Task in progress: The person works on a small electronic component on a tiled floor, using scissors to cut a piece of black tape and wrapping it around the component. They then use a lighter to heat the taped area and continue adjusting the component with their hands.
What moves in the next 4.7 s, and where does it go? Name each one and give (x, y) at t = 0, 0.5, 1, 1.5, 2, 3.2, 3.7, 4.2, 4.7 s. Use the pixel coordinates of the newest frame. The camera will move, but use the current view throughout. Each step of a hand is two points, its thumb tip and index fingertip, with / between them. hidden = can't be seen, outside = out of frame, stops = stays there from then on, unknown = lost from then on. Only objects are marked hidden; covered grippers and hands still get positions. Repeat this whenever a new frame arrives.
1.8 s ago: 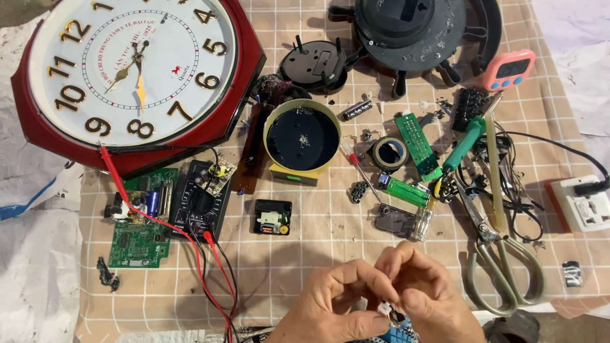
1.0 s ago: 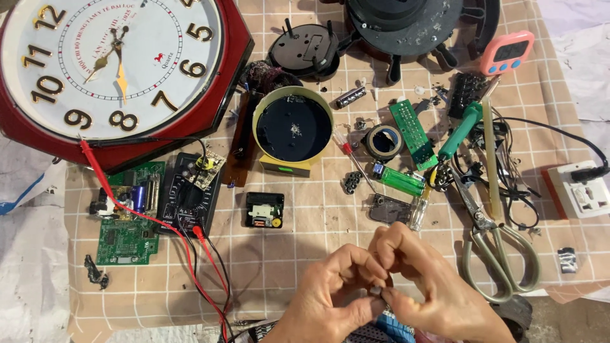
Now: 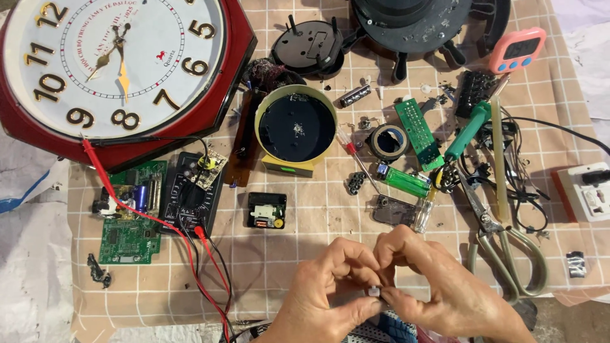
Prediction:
small copper coil component: (376, 293) (360, 255) (337, 225) (336, 238) (339, 241) (341, 244) (337, 231) (335, 244) (343, 240)
left hand: (376, 310)/(373, 270) (366, 271)/(361, 234) (341, 238)/(333, 212) (317, 241)/(327, 226) (327, 257)/(330, 231) (335, 256)/(332, 240) (328, 235)/(326, 223) (331, 251)/(321, 245) (306, 236)/(320, 246)
right hand: (391, 298)/(379, 269) (374, 257)/(361, 235) (369, 238)/(377, 214) (347, 249)/(356, 235) (357, 239)/(362, 226) (361, 249)/(360, 238) (371, 238)/(366, 220) (355, 258)/(358, 239) (359, 240)/(357, 238)

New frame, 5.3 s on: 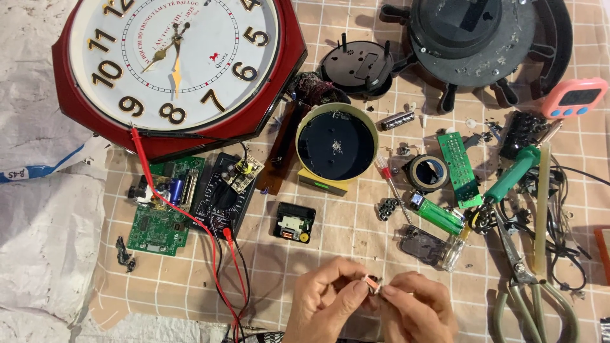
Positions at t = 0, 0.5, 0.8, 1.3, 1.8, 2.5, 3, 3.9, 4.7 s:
small copper coil component: (374, 285) (379, 288) (368, 277) (381, 281) (385, 277) (388, 285) (391, 292) (394, 290) (395, 319)
left hand: (366, 287)/(372, 281) (380, 302)/(379, 282) (366, 292)/(375, 276) (375, 290)/(378, 273) (380, 284)/(384, 266) (383, 290)/(386, 275) (392, 300)/(392, 291) (389, 295)/(394, 284) (384, 331)/(393, 315)
right hand: (377, 295)/(387, 292) (390, 294)/(394, 285) (398, 288)/(392, 282) (387, 287)/(388, 277) (393, 281)/(393, 272) (390, 289)/(392, 278) (394, 294)/(396, 290) (396, 296)/(402, 289) (397, 323)/(404, 317)

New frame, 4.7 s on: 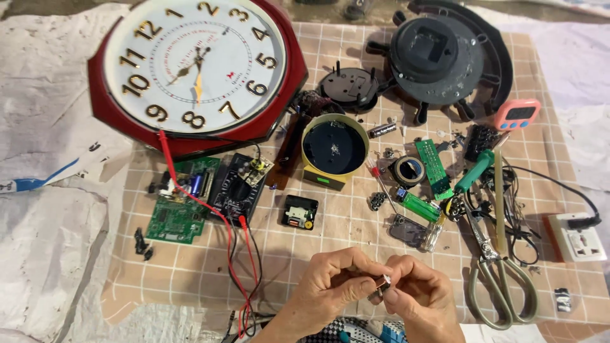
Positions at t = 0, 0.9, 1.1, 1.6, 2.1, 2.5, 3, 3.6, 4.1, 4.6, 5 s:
small copper coil component: (383, 284) (388, 326) (378, 308) (371, 283) (374, 274) (374, 268) (380, 268) (385, 263) (388, 263) (384, 257) (387, 256)
left hand: (375, 289)/(381, 276) outside/(386, 334) (371, 321)/(377, 305) (364, 288)/(371, 275) (374, 276)/(377, 266) (370, 270)/(376, 260) (377, 268)/(382, 256) (381, 266)/(383, 254) (381, 266)/(386, 254) (375, 251)/(383, 247) (380, 249)/(389, 245)
right hand: (384, 291)/(389, 286) (389, 327)/(399, 329) (378, 312)/(385, 313) (375, 295)/(379, 291) (375, 287)/(383, 286) (374, 280)/(381, 279) (380, 278)/(387, 277) (386, 276)/(393, 274) (386, 276)/(396, 275) (385, 272)/(394, 271) (387, 271)/(391, 266)

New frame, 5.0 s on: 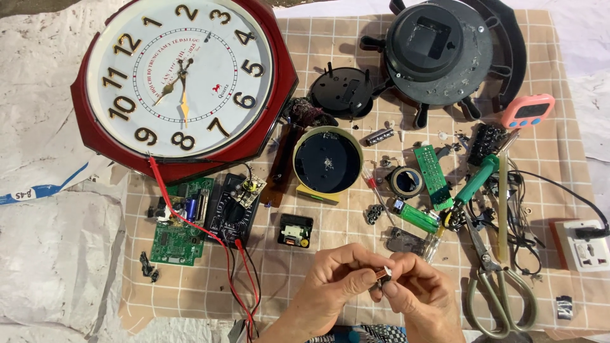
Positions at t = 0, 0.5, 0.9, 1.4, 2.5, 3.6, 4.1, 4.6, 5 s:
small copper coil component: (384, 275) (386, 280) (390, 284) (387, 276) (387, 272) (382, 270) (371, 270) (361, 261) (370, 274)
left hand: (376, 276)/(386, 269) (379, 287)/(385, 272) (387, 289)/(389, 280) (381, 283)/(388, 269) (384, 278)/(387, 271) (377, 277)/(376, 275) (371, 276)/(368, 273) (354, 265)/(366, 252) (356, 271)/(363, 240)
right hand: (385, 286)/(389, 280) (385, 289)/(389, 286) (396, 292)/(400, 287) (391, 285)/(391, 282) (391, 281)/(395, 282) (384, 278)/(386, 276) (371, 276)/(371, 279) (382, 268)/(382, 247) (374, 281)/(370, 266)

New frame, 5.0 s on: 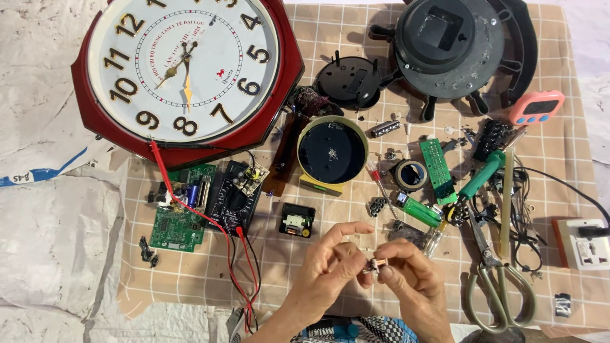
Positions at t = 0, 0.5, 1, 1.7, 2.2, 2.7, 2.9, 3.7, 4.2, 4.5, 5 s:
small copper coil component: (376, 264) (371, 268) (363, 270) (365, 239) (347, 202) (349, 207) stops
translucent gray plastic cover: (407, 233) (407, 233) (407, 233) (407, 233) (407, 233) (407, 233) (407, 233) (407, 233) (408, 236) (414, 238) (366, 268)
left hand: (366, 259)/(372, 229) (373, 278)/(367, 256) (360, 275)/(357, 263) (297, 263)/(288, 240) (239, 255)/(233, 240) (249, 250)/(245, 236) (287, 249)/(284, 237) (374, 243)/(380, 234) (355, 256)/(359, 244) (359, 258)/(362, 248) (352, 273)/(356, 252)
right hand: (381, 271)/(377, 255) (375, 273)/(376, 260) (363, 275)/(362, 263) (375, 244)/(373, 236) (352, 206)/(351, 194) (487, 252)/(489, 245) (507, 266)/(509, 265) (430, 265)/(446, 244) (408, 256)/(425, 230) (410, 255)/(431, 234) (366, 287)/(378, 257)

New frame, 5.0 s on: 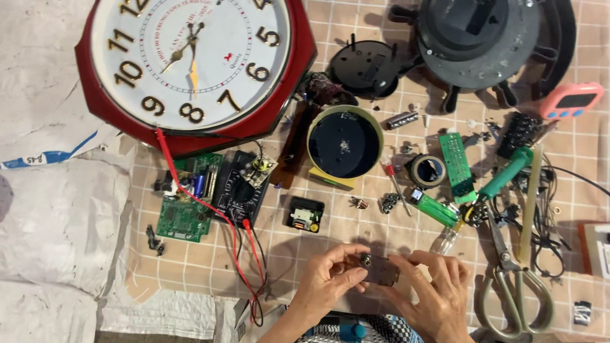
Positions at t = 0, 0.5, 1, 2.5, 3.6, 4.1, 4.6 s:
translucent gray plastic cover: (379, 270) (356, 249) (356, 257) (379, 232) stops
roll of black tape: (428, 171) (428, 171) (428, 171) (428, 171) (428, 171) (442, 168) (453, 128)
green-handled soldering iron: (508, 171) (508, 171) (508, 171) (508, 171) (559, 176) (552, 172) (552, 172)
left hand: (364, 275)/(369, 252) (346, 270)/(342, 241) (346, 272)/(344, 245) (370, 249)/(363, 225) (374, 248)/(367, 223) stops
right hand: (377, 288)/(392, 257) (389, 269)/(401, 244) (409, 271)/(411, 256) (489, 204)/(510, 180) (514, 219)/(527, 199) (433, 186)/(457, 143) (442, 143)/(469, 109)

